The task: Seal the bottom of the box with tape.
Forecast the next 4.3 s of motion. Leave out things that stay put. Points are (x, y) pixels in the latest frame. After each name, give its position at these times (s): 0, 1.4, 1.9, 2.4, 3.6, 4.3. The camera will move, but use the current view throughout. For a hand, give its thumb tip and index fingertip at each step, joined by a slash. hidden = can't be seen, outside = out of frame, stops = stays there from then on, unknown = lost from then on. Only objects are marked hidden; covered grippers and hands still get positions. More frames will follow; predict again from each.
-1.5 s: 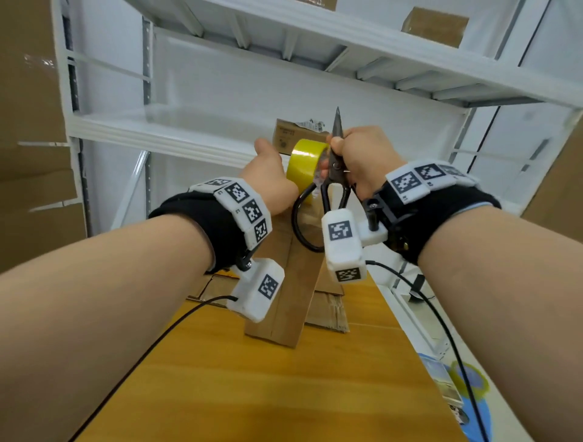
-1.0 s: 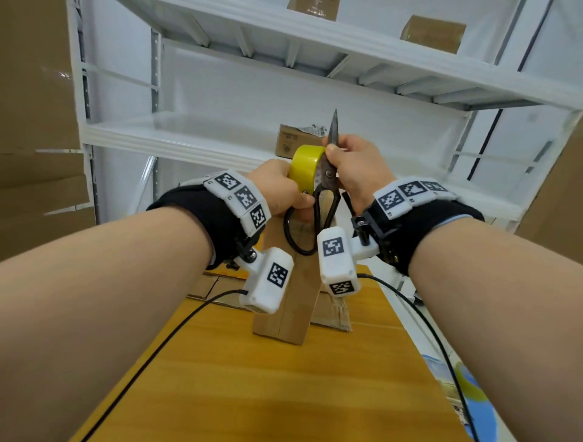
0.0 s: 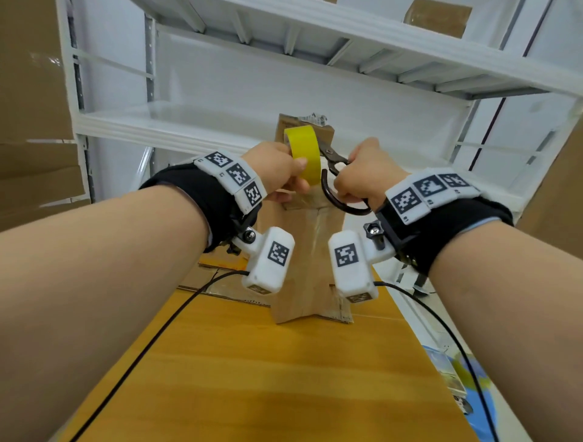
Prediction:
yellow tape roll: (303, 154) (313, 156) (308, 151) (308, 147) (299, 149) (285, 132)
black-handled scissors: (339, 173) (377, 198) (388, 209) (362, 199) (349, 193) (359, 265)
left hand: (303, 158)/(305, 166) (319, 178)/(312, 169) (304, 174)/(302, 153) (304, 171)/(302, 152) (296, 170)/(289, 153) (294, 150)/(281, 129)
right hand: (341, 182)/(349, 169) (347, 204)/(355, 198) (371, 230)/(363, 209) (348, 221)/(345, 202) (339, 212)/(336, 204) (356, 284)/(363, 276)

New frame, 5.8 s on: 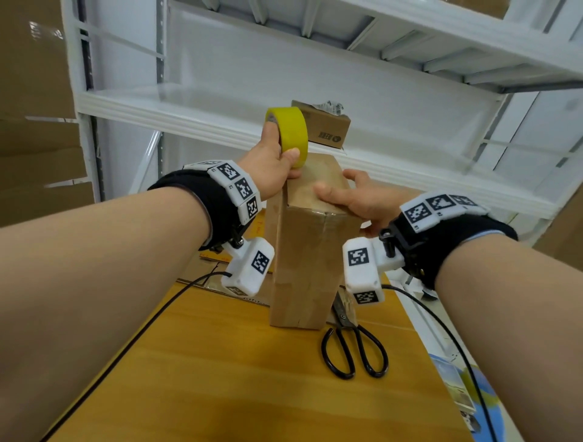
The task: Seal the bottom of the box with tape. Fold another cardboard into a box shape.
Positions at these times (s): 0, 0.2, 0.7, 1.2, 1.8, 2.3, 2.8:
yellow tape roll: (288, 136) (294, 134) (280, 127) (220, 115) (247, 168) (378, 190) (388, 311)
plain brown cardboard box: (310, 242) (314, 242) (306, 243) (302, 183) (290, 238) (324, 254) (328, 249)
left hand: (297, 146)/(280, 122) (304, 147)/(287, 122) (290, 136)/(281, 119) (234, 125)/(213, 106) (248, 183)/(245, 158) (346, 199)/(361, 162) (355, 248)/(337, 235)
right hand: (313, 176)/(338, 178) (332, 170)/(346, 184) (271, 192)/(298, 192) (322, 166)/(360, 127) (318, 212)/(336, 198) (391, 186)/(388, 190) (406, 307)/(413, 305)

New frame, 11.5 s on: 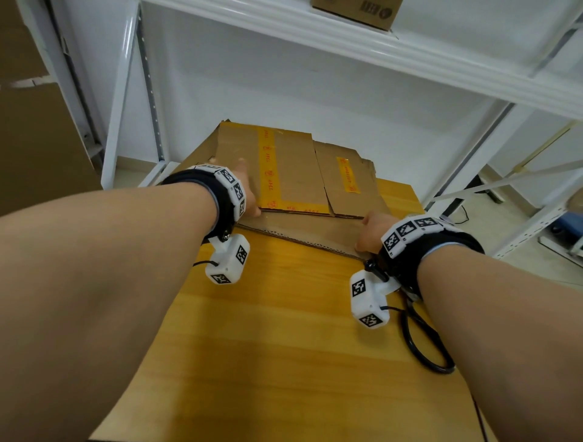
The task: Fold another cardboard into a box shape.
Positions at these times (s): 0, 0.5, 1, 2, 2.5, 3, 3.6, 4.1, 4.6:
cardboard box with orange tape strips: (293, 173) (291, 170) (289, 168) (292, 170) (294, 168) (291, 171) (292, 167) (280, 147) (288, 136)
right hand: (358, 245)/(364, 229) (357, 237)/(373, 202) (356, 213)/(359, 207) (336, 212)/(348, 203) (326, 212)/(342, 201) (313, 213)/(317, 192) (327, 197)/(327, 202) (331, 156)/(330, 165) (351, 92)/(352, 90)

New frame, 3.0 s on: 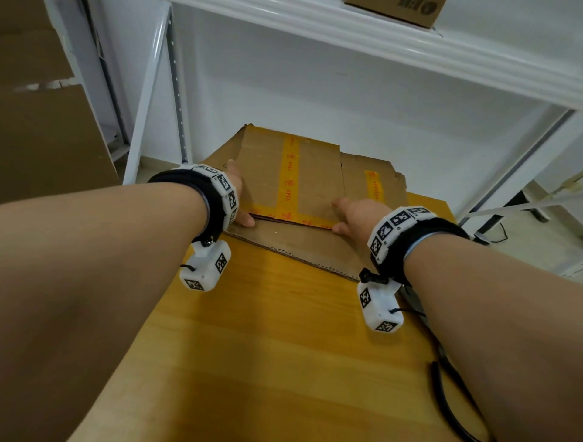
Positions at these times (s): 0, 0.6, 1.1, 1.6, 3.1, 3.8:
cardboard box with orange tape strips: (312, 182) (312, 179) (300, 158) (308, 146) (309, 196) (326, 190)
left hand: (253, 223)/(231, 167) (264, 209)/(230, 188) unknown
right hand: (333, 230)/(339, 206) (350, 214)/(349, 219) (358, 170)/(356, 180) (386, 96)/(388, 94) (344, 254)/(375, 170) (369, 197)/(386, 191)

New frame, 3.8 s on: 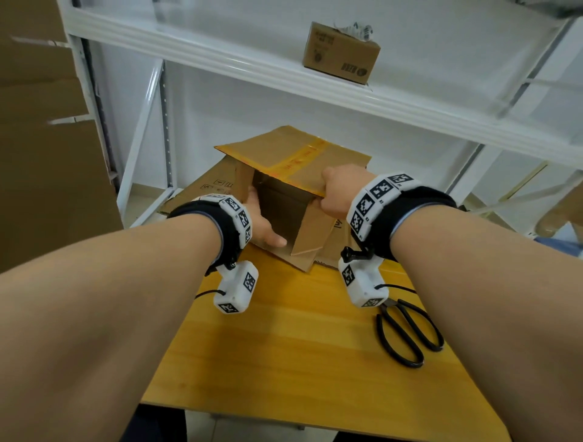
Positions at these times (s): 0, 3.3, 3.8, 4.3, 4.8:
cardboard box with orange tape strips: (293, 193) (305, 194) (303, 195) (296, 202) (293, 195)
right hand: (322, 197)/(334, 193) (351, 134)/(355, 143) (360, 155)/(352, 143) (315, 112)/(322, 137) (319, 164)/(314, 143)

